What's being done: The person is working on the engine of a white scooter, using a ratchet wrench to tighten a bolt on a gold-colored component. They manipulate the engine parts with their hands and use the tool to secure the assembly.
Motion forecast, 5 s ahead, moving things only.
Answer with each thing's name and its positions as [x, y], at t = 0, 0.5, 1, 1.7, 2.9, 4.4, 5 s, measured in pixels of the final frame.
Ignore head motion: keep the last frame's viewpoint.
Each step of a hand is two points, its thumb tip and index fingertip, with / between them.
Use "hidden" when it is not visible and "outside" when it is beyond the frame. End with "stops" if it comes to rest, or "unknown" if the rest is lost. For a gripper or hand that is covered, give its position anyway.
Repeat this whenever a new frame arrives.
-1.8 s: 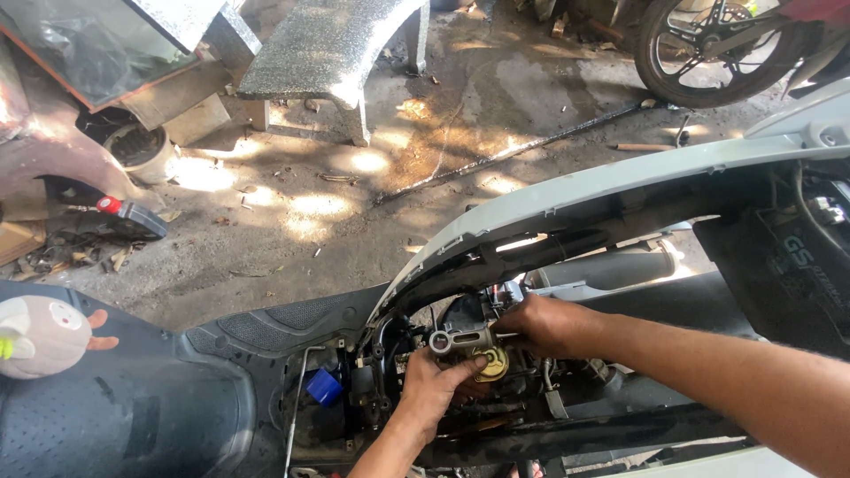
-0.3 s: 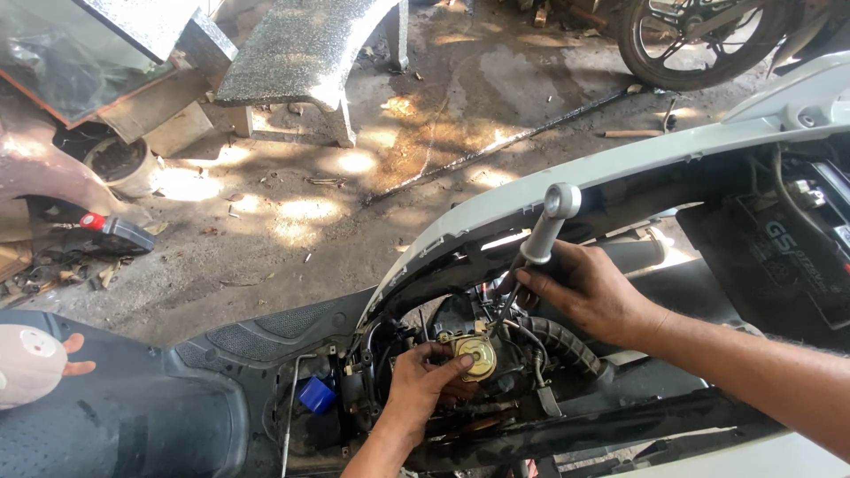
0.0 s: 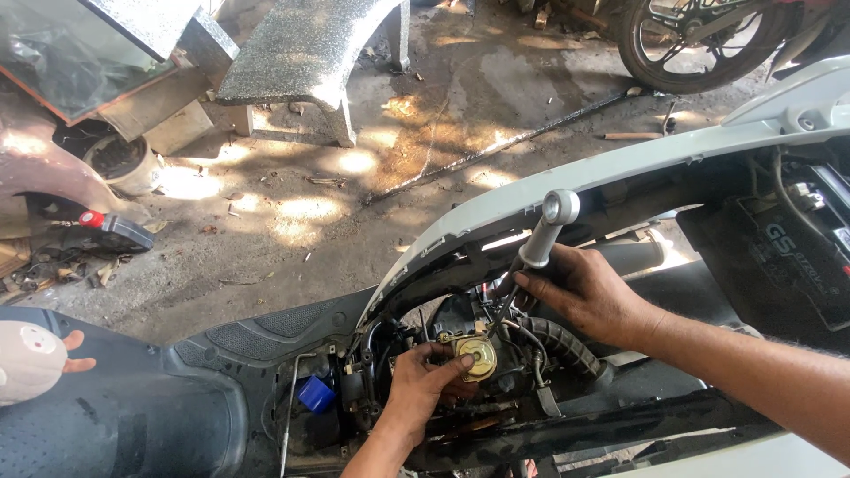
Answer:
screwdriver with silver ring-ended handle: [533, 256] [529, 259] [521, 293] [503, 279] [509, 279] [508, 270] [513, 268]
right hand: [523, 283]/[515, 272] [519, 286]/[512, 275] [516, 324]/[511, 310] [501, 311]/[492, 297] [497, 316]/[491, 292] [492, 315]/[489, 303] [493, 315]/[492, 302]

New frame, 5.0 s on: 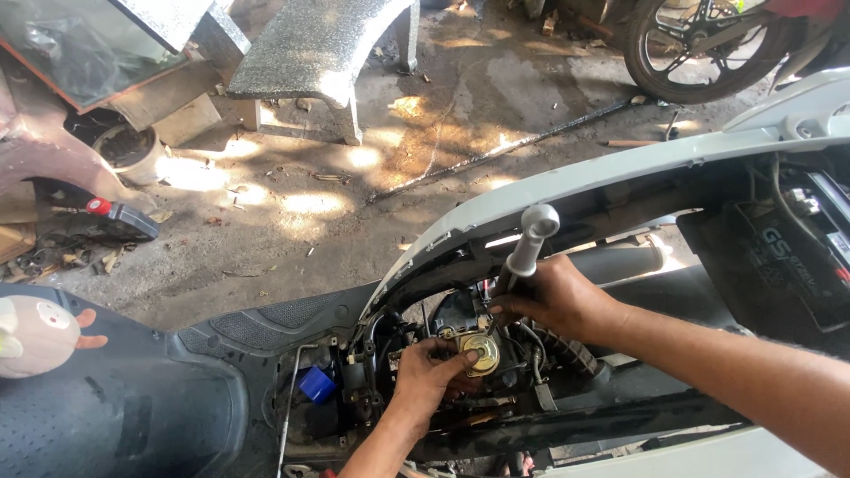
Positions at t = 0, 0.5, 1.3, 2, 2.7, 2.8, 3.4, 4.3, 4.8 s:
screwdriver with silver ring-ended handle: [519, 266] [514, 281] [529, 306] [547, 298] [542, 298] [545, 300] [564, 335] [574, 338] [583, 351]
carburetor with gold cap: [477, 353] [478, 354] [482, 358] [483, 355] [477, 338] [480, 341] [494, 359] stops
left hand: [472, 354]/[464, 351] [476, 356]/[469, 353] [480, 358]/[471, 355] [481, 355]/[476, 354] [504, 384]/[458, 321] [510, 390]/[459, 320] [515, 398]/[494, 334] [504, 394]/[496, 337] [511, 396]/[498, 337]
right hand: [499, 311]/[498, 299] [498, 313]/[495, 273] [553, 318]/[531, 290] [548, 293]/[581, 277] [551, 308]/[551, 272] [551, 310]/[554, 278] [610, 345]/[617, 330] [589, 361]/[634, 355] [600, 371]/[643, 367]

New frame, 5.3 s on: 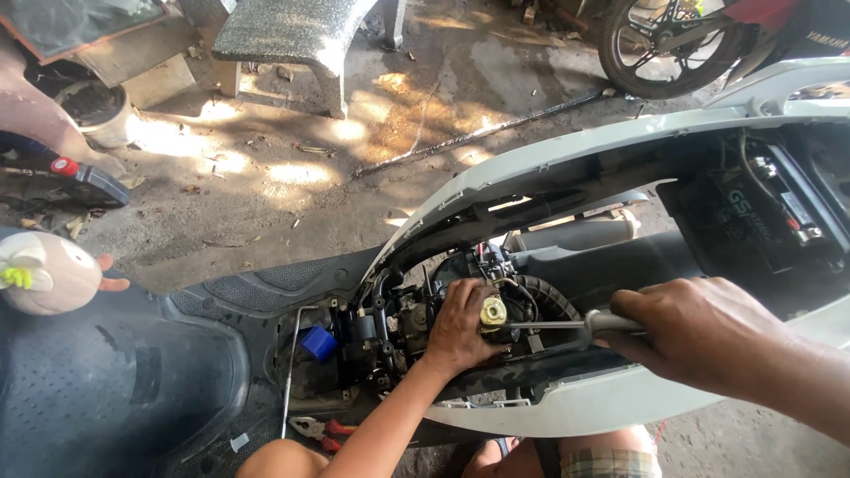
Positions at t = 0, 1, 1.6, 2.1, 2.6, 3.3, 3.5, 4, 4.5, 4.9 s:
screwdriver with silver ring-ended handle: [584, 324] [579, 305] [573, 295] [575, 294] [548, 312] [542, 323] [545, 329] [552, 336] [549, 346] [554, 352]
right hand: [602, 349]/[630, 335] [598, 320]/[626, 315] [600, 301]/[611, 290] [595, 302]/[606, 290] [596, 325]/[567, 302] [550, 339]/[565, 319] [571, 344]/[570, 322] [579, 346]/[591, 343] [585, 361]/[599, 352] [587, 380]/[604, 366]

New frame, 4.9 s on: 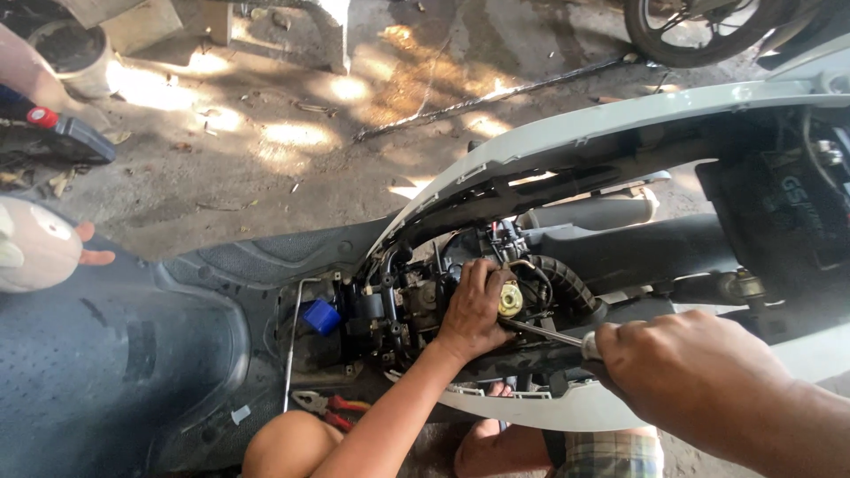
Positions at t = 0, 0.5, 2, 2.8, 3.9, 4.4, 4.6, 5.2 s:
screwdriver with silver ring-ended handle: [580, 344] [589, 339] [255, 351] stops
carburetor with gold cap: [509, 300] [511, 298] [521, 288] [515, 258] [512, 253] [510, 256] [509, 258] [516, 265]
left hand: [508, 332]/[510, 275] [509, 327]/[511, 274] [531, 316]/[520, 265] [548, 295]/[511, 227] [530, 271]/[511, 230] [519, 273]/[504, 232] [515, 276]/[503, 234] [510, 285]/[488, 230]
right hand: [615, 375]/[633, 361] [602, 365]/[641, 357] [291, 367]/[273, 340] [537, 242]/[529, 229] [520, 260]/[504, 249] [528, 256]/[512, 235] [537, 256]/[517, 237] [532, 258]/[510, 240]

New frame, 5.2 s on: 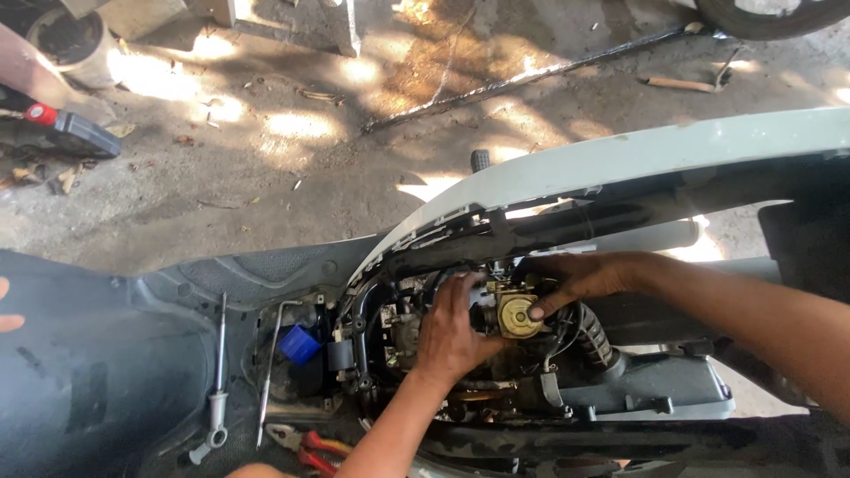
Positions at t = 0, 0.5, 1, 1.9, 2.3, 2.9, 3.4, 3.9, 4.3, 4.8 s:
left hand: [509, 340]/[487, 270] [493, 328]/[490, 292] [491, 320]/[492, 290] [492, 353]/[479, 324] [492, 347]/[479, 318] [495, 348]/[480, 311] [493, 341]/[478, 301] [514, 359]/[477, 266] [507, 351]/[486, 277] [505, 352]/[484, 278]
right hand: [538, 315]/[517, 274] [519, 301]/[518, 267] [519, 294]/[516, 268] [506, 293]/[508, 267] [504, 292]/[507, 265] [504, 281]/[514, 288] [504, 276]/[514, 286] [506, 279]/[511, 285] stops

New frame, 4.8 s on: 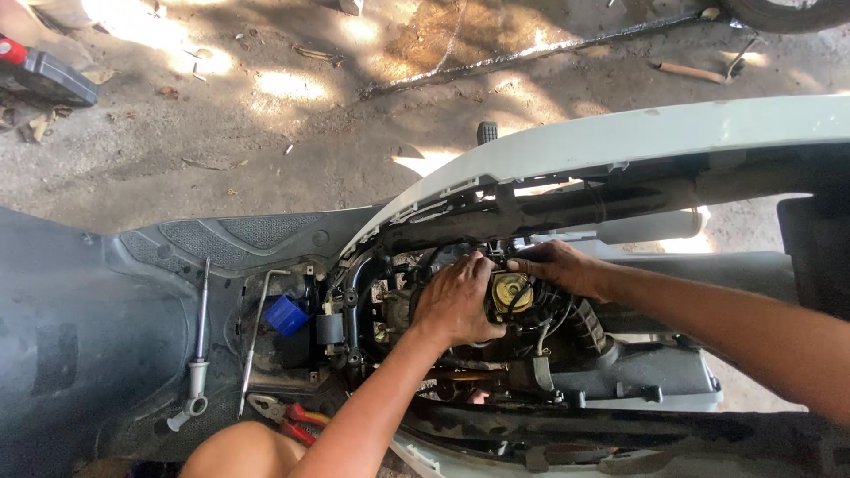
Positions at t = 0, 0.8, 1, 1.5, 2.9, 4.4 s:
left hand: [501, 335]/[484, 259] [494, 330]/[486, 266] [494, 329]/[486, 266] [513, 341]/[497, 254] [516, 348]/[515, 266] [514, 351]/[515, 269]
right hand: [509, 266]/[509, 270] [511, 271]/[513, 265] [511, 270]/[513, 260] [555, 299]/[545, 280] [541, 286]/[535, 273] [531, 274]/[526, 265]

